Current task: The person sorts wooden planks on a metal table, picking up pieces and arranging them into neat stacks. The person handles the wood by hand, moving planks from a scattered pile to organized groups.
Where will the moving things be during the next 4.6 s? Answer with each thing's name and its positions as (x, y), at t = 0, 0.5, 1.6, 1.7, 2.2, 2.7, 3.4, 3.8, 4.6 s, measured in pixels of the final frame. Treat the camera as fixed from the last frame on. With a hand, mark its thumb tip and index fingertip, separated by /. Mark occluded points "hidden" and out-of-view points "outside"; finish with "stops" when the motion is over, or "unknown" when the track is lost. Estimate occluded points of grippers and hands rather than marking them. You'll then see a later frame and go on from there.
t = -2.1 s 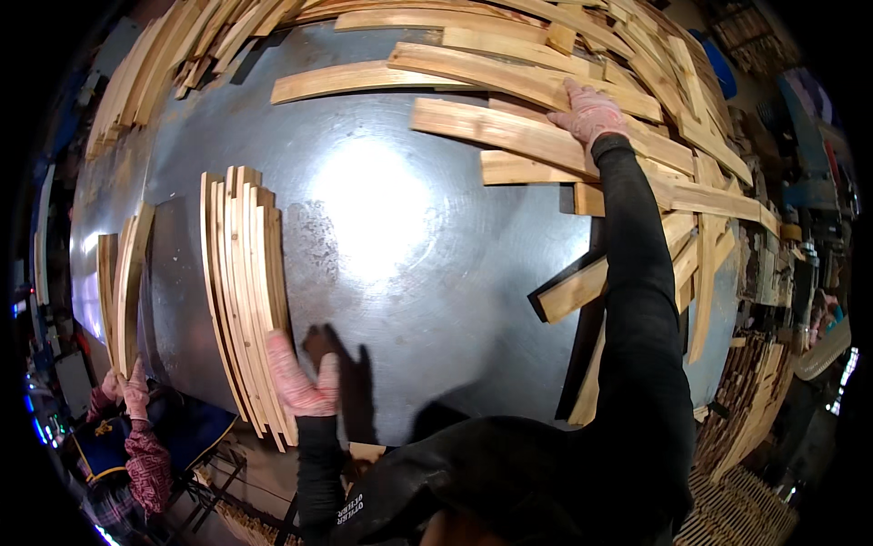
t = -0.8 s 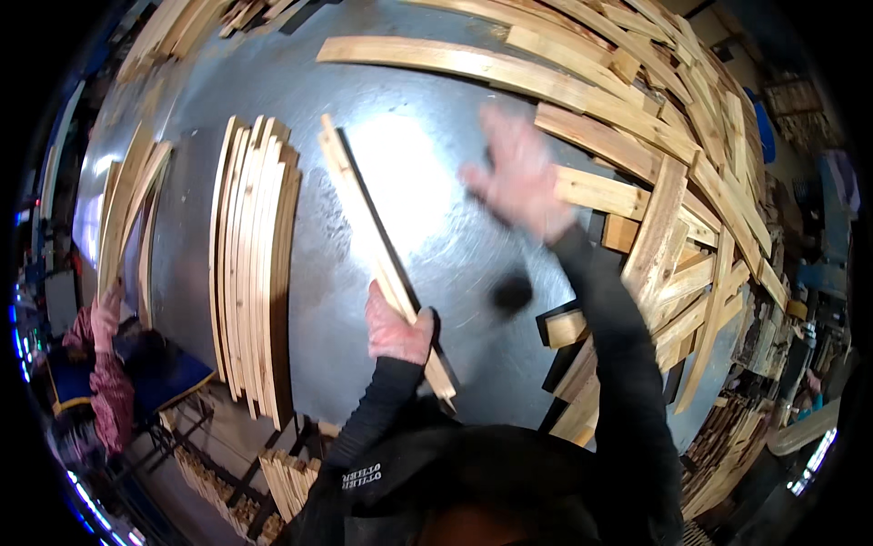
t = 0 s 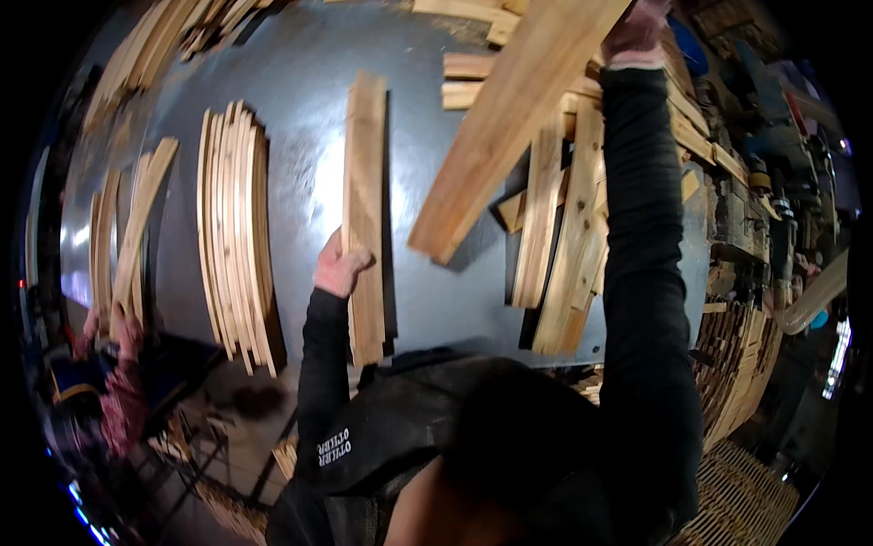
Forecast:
stack of wooden planks: (364, 218) (412, 264) (373, 217) (374, 216) (371, 220) (357, 201) (352, 212) (344, 219) (342, 240)
long wooden plank: (525, 89) (480, 120) hidden hidden hidden hidden hidden hidden hidden
knotty pale plank: (578, 225) (578, 225) (578, 225) (580, 227) (425, 229) (416, 222) hidden hidden hidden
long narrow plank: hidden hidden (685, 189) (685, 189) (685, 189) (494, 123) (495, 261) hidden hidden
broad knotted plank: hidden hidden hidden hidden (639, 137) (639, 137) (639, 137) (519, 188) (395, 240)
pair of knotty planks: hidden hidden hidden hidden hidden hidden hidden (570, 78) (489, 77)
left hand: (363, 255)/(363, 223) (402, 306)/(408, 279) (409, 282)/(347, 247) (403, 286)/(346, 251) (419, 289)/(361, 251) (435, 286)/(363, 251) (396, 267)/(335, 237) (386, 275)/(339, 248) (271, 299)/(247, 287)
right hand: outside (452, 174)/(481, 160) (462, 249)/(487, 224) (551, 227)/(591, 208) (425, 219)/(436, 189) (463, 168)/(473, 157) (399, 307)/(416, 283) (503, 223)/(539, 187) (503, 99)/(522, 72)

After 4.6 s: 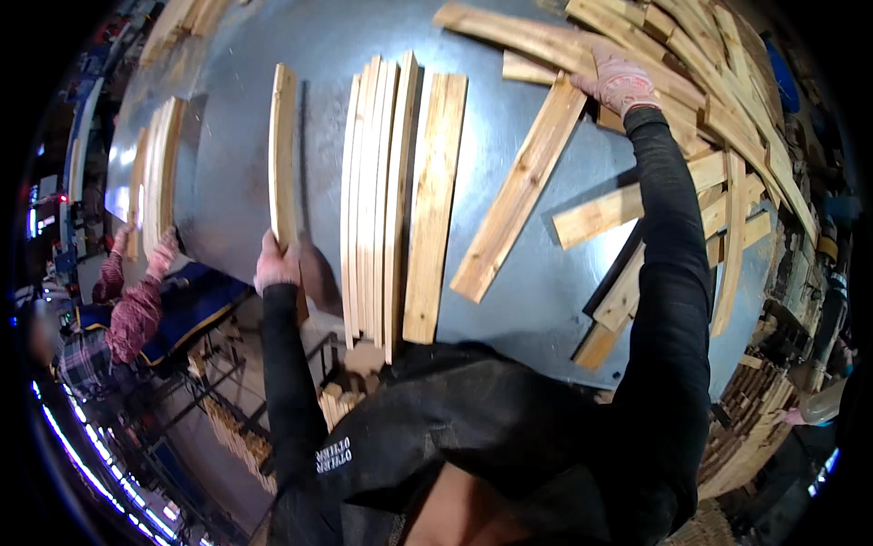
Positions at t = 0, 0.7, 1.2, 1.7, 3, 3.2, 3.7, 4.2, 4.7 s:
stack of wooden planks: (378, 198) (378, 198) (378, 198) (377, 207) (394, 189) (388, 204) stops
broad knotted plank: (435, 205) (434, 172) (423, 177) hidden hidden hidden hidden hidden hidden
thick pale plank: (282, 177) (285, 212) (285, 212) (285, 212) (285, 212) (285, 212) (285, 212) hidden hidden
pair of knotty planks: (559, 48) (518, 183) (469, 188) (483, 166) hidden hidden hidden hidden hidden
bunch of tan planks: (634, 201) (634, 201) (634, 201) (634, 201) (646, 195) (590, 197) (569, 176) (580, 223) (452, 225)
short reddish plank: hidden hidden hidden hidden (740, 260) (740, 260) (729, 209) (505, 52) (505, 52)
tan wooden plank: hidden hidden hidden hidden hidden hidden (791, 217) (791, 217) (741, 172)
left hand: (295, 246)/(273, 230) (444, 254)/(422, 211) (428, 261)/(393, 229) (406, 257)/(342, 226) (447, 253)/(426, 204) (558, 287)/(549, 236) (573, 236)/(550, 222) (575, 239)/(580, 234) (455, 213)/(455, 203)
right hand: (574, 75)/(598, 49) (502, 202)/(538, 156) (473, 220)/(463, 208) (500, 211)/(500, 191) (642, 187)/(635, 160) (580, 212)/(594, 151) (718, 224)/(740, 221) (597, 283)/(600, 236) (717, 182)/(722, 126)

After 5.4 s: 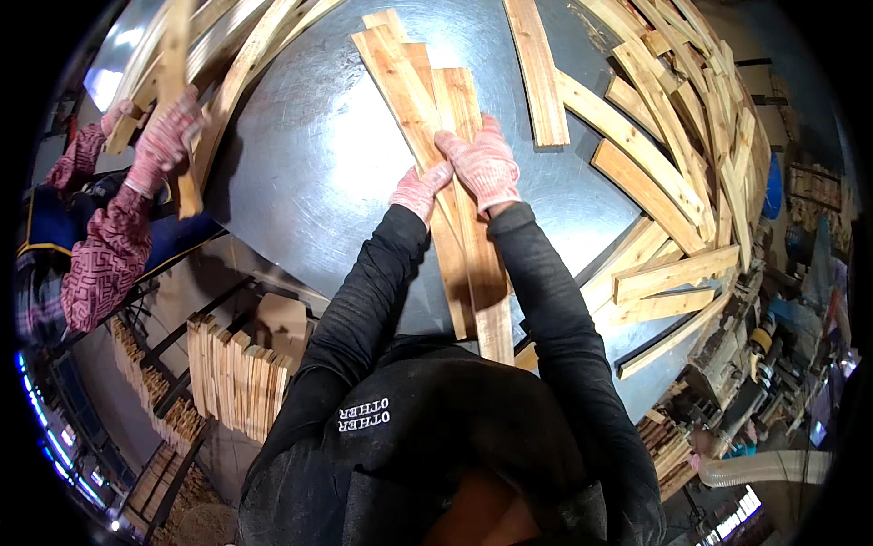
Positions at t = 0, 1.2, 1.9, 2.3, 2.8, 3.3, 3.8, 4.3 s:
bunch of tan planks: (439, 177) (437, 168) (416, 176) (364, 123) (385, 136) (386, 144) (347, 120) (323, 143)
pale plank with dark knots: (638, 143) (623, 142) (646, 106) (648, 148) (439, 153) hidden hidden hidden
orange-brown plank: (648, 195) (648, 195) (648, 195) (648, 195) (648, 195) (648, 195) (650, 197) (584, 133)
left hand: (445, 162)/(440, 154) (455, 170)/(444, 151) (425, 195)/(429, 185) (389, 111)/(380, 104) (391, 158)/(338, 117) (384, 223)/(344, 179) (378, 221)/(338, 157) (556, 210)/(548, 191)
right hand: (450, 133)/(484, 124) (615, 155)/(645, 137) (656, 146)/(675, 123) (682, 105)/(641, 90) (424, 141)/(454, 147) (397, 217)/(404, 201) (624, 187)/(654, 157) (688, 242)/(731, 208)

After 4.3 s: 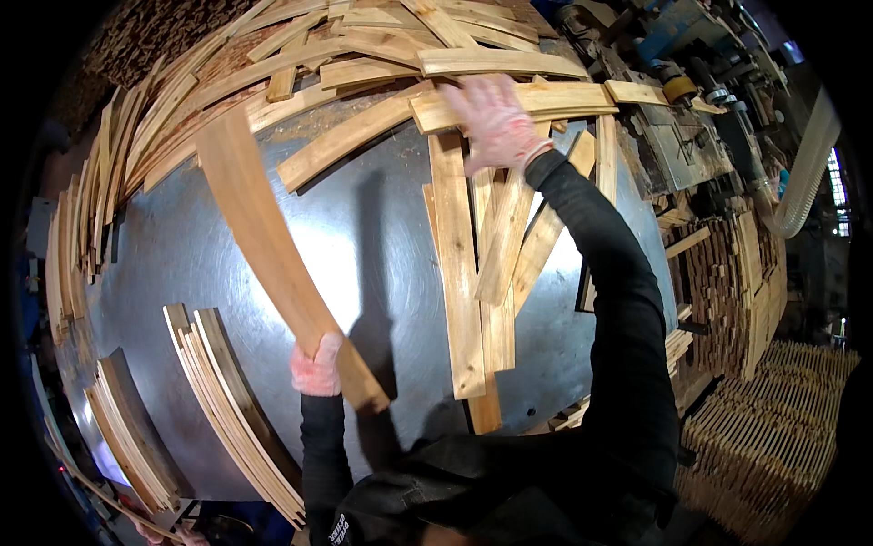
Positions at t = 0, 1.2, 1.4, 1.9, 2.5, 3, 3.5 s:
orange-brown plank: (280, 266) (364, 381) (384, 387) hidden hidden hidden hidden
bunch of knotty planks: (516, 104) (340, 355) (318, 390) (321, 394) (275, 395) (251, 404) (242, 395)
long golden planks: (456, 266) (456, 266) (456, 266) (456, 266) (456, 266) (451, 295) (340, 309)
left hand: (331, 334)/(320, 323) (389, 390)/(368, 358) (340, 394)/(325, 380) (336, 402)/(327, 389) (323, 429)/(276, 425) (289, 454)/(250, 445) (357, 389)/(346, 371)
right hand: (469, 163)/(446, 86) (301, 282)/(303, 289) (374, 390)/(366, 337) (317, 394)/(317, 365) (280, 398)/(291, 381) (409, 291)/(449, 236) (309, 266)/(307, 268)

